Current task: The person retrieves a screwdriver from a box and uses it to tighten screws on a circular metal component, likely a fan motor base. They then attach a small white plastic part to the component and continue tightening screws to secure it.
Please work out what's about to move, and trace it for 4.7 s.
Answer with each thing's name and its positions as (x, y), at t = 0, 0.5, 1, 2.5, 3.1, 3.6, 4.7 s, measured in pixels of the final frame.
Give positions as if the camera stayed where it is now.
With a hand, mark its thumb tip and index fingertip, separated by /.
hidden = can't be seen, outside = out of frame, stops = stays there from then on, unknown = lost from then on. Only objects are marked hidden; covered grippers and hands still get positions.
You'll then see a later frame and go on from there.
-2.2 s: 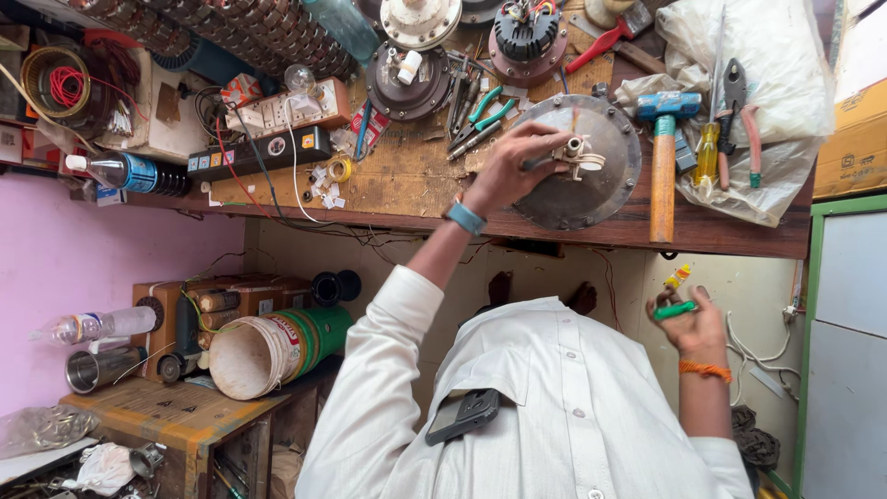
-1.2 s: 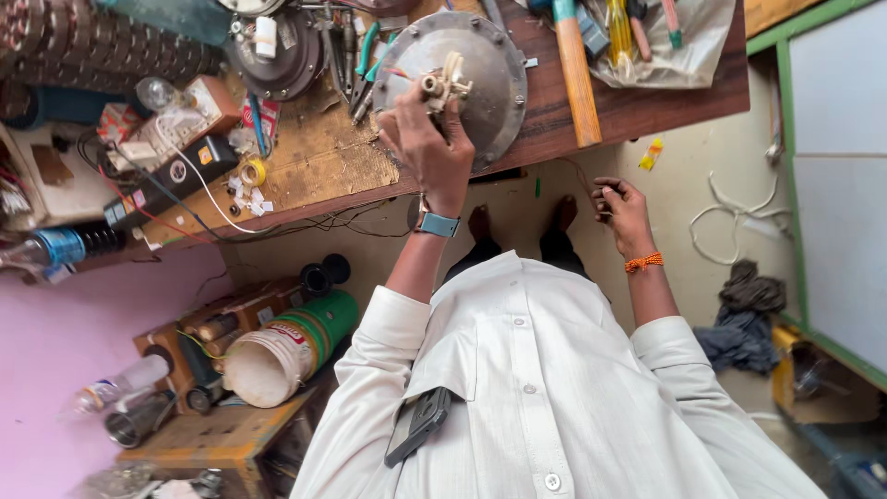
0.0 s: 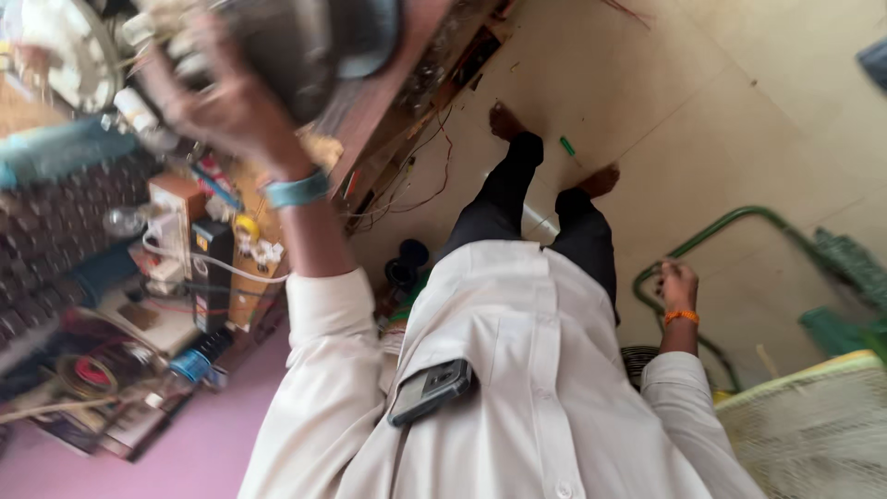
green-handled screwdriver: (568, 147) (568, 147) (572, 139) outside outside outside outside
round grey metal fan motor: (256, 49) hidden hidden (236, 3) outside (234, 4) (217, 1)
small white plastic connector: hidden hidden hidden (239, 4) outside (236, 7) (228, 9)
right hand: (660, 248)/(655, 244) (595, 136)/(594, 134) (572, 126)/(582, 121) outside outside outside outside

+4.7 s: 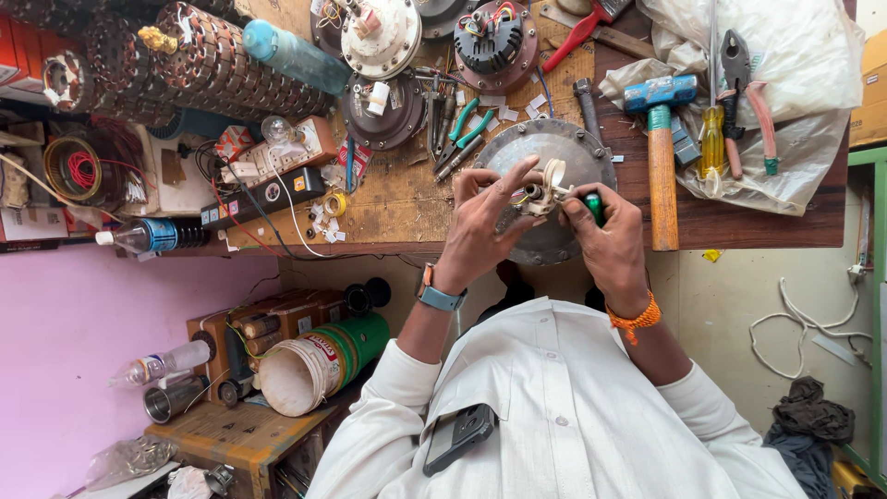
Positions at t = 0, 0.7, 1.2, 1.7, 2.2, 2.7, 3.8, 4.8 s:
green-handled screwdriver: (593, 207) (610, 208) (605, 210) (599, 195) (592, 206) (591, 211) (585, 209) (718, 210)
small white plastic connector: (546, 198) (566, 207) (561, 215) (545, 197) stops
left hand: (539, 223)/(533, 156) (557, 230)/(564, 198) (556, 234)/(543, 186) (549, 219)/(534, 172) (542, 218)/(531, 189) (546, 217)/(531, 184) (539, 217)/(541, 171) (553, 195)/(539, 177)
right hand: (565, 201)/(565, 203) (588, 209)/(581, 204) (574, 210)/(574, 196) (556, 187)/(579, 179) (556, 191)/(565, 184) (556, 195)/(565, 185) (556, 190)/(564, 182) (741, 161)/(748, 148)

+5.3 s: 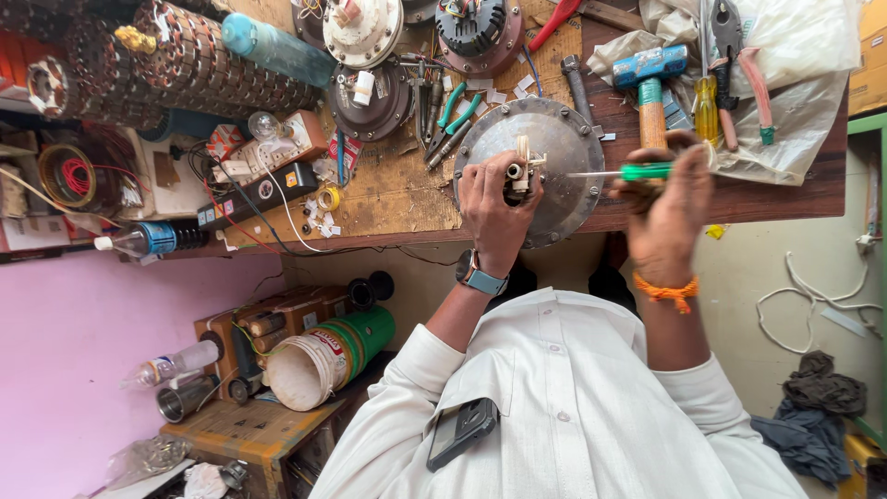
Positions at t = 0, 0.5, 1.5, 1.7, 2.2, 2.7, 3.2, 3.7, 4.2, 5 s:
green-handled screwdriver: (635, 172) (607, 176) (605, 178) (607, 168) (606, 165) (610, 159) (616, 157) (615, 159) (610, 160) (620, 153)
right hand: (696, 148)/(677, 132) (593, 177)/(636, 134) (591, 182)/(616, 165) (592, 170)/(622, 133) (587, 168)/(628, 116) (585, 166)/(642, 104) (601, 156)/(650, 98) (594, 164)/(659, 99) (599, 151)/(651, 95) (595, 151)/(646, 103)

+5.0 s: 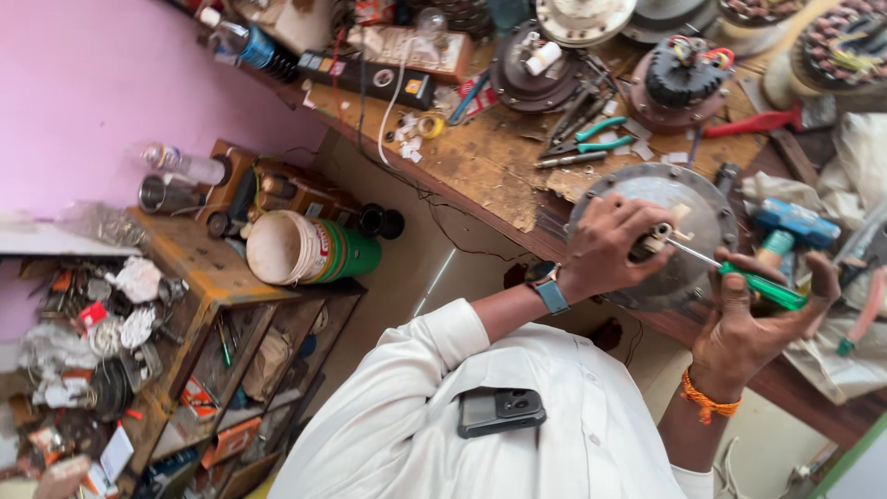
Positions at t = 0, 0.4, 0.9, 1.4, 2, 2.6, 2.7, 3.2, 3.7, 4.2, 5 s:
green-handled screwdriver: (748, 280) (749, 281) (757, 300) (739, 297) (733, 295) (732, 304) (733, 306) (739, 296) (760, 320) (758, 350) (677, 294)
round grey metal fan motor: (654, 236) (655, 237) (663, 259) (666, 242) (664, 244) (663, 242) (663, 242) (661, 241) (665, 242) (669, 246) (661, 243)
small white plastic connector: (657, 243) (664, 245) (659, 263) (660, 257) (653, 251) (654, 252) (654, 253) (661, 248) (672, 233) (672, 231) (650, 229)
left hand: (670, 249)/(669, 220) (676, 253)/(679, 223) (672, 267)/(672, 239) (672, 270)/(677, 237) (658, 270)/(671, 236) (656, 276)/(683, 235) (656, 278)/(686, 238) (666, 271)/(686, 226) (619, 246)/(622, 233) (642, 235)/(662, 209) (613, 231)/(639, 209)
right hand: (730, 263)/(804, 257) (746, 265)/(814, 259) (738, 304)/(814, 304) (731, 294)/(791, 287) (719, 287)/(773, 288) (714, 297)/(797, 307) (718, 298)/(794, 312) (731, 288)/(754, 287) (785, 326)/(783, 310) (769, 345)/(768, 336) (665, 285)/(679, 275)

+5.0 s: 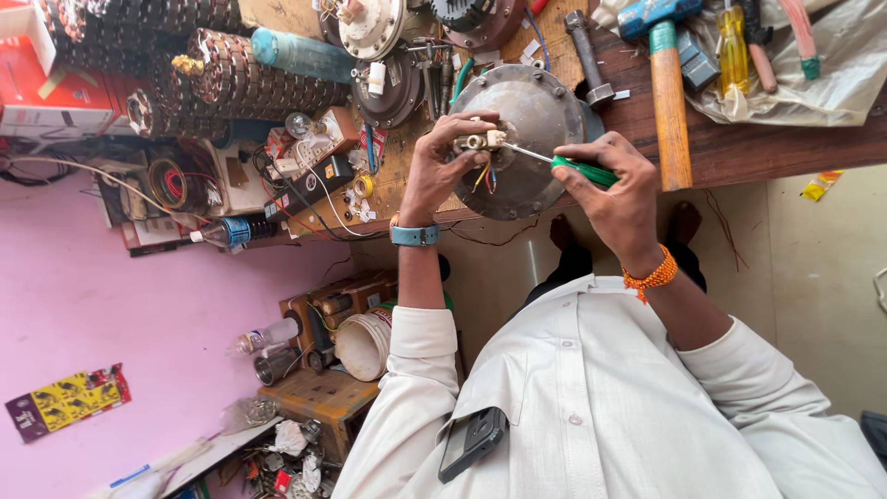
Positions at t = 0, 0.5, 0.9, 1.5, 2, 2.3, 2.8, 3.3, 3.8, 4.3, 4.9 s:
green-handled screwdriver: (572, 166) (565, 160) (568, 161) (548, 152) (546, 146) (542, 142) (561, 138) (526, 175) (558, 155) (554, 182) (534, 160)
left hand: (492, 159)/(492, 127) (481, 162)/(484, 128) (483, 163)/(487, 130) (482, 162)/(486, 130) (481, 164)/(485, 131) (483, 160)/(485, 128) (417, 147)/(434, 128) (514, 201)/(524, 188) (513, 176)/(532, 170) (478, 171)/(475, 162) (407, 159)/(412, 152)
right hand: (556, 169)/(559, 150) (547, 166)/(551, 146) (549, 169)/(552, 149) (543, 149)/(580, 158) (531, 168)/(550, 137) (537, 158)/(553, 129) (558, 148)/(534, 108) (513, 179)/(495, 163) (523, 160)/(512, 147) (524, 183)/(508, 171) (498, 155)/(492, 144)

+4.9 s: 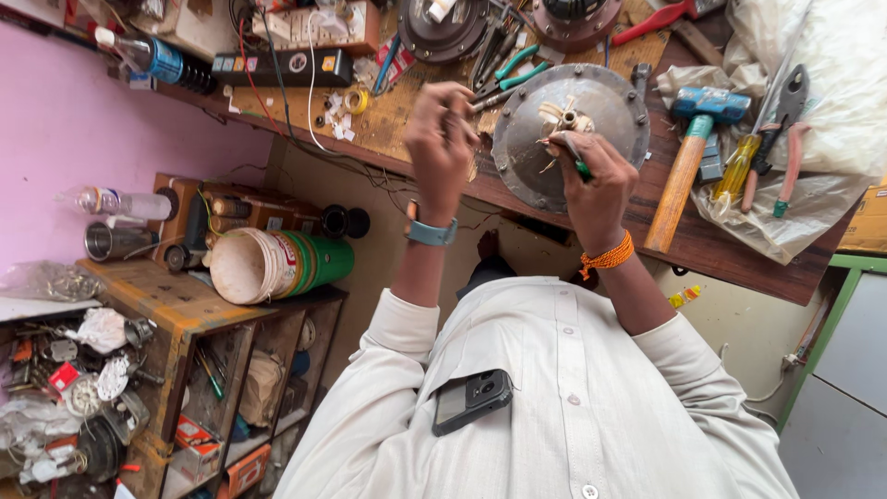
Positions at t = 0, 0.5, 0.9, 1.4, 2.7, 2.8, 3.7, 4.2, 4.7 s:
green-handled screwdriver: (581, 165) (586, 166) (582, 162) (580, 163) (593, 165) (589, 166) (596, 173) stops
left hand: (476, 99)/(482, 96) (537, 150)/(542, 138) (541, 145)/(543, 129) (467, 119)/(463, 115) (550, 160)/(546, 148) (548, 155)/(546, 144) (567, 157)/(561, 152) (572, 145)/(573, 141) (577, 142)/(577, 141)
right hand: (551, 144)/(554, 132) (553, 149)/(559, 140) (552, 144)/(556, 134) (554, 147)/(561, 142) (554, 160)/(580, 127) (556, 159)/(582, 125) (568, 158)/(583, 154) (577, 154)/(588, 151) (577, 149)/(589, 145)

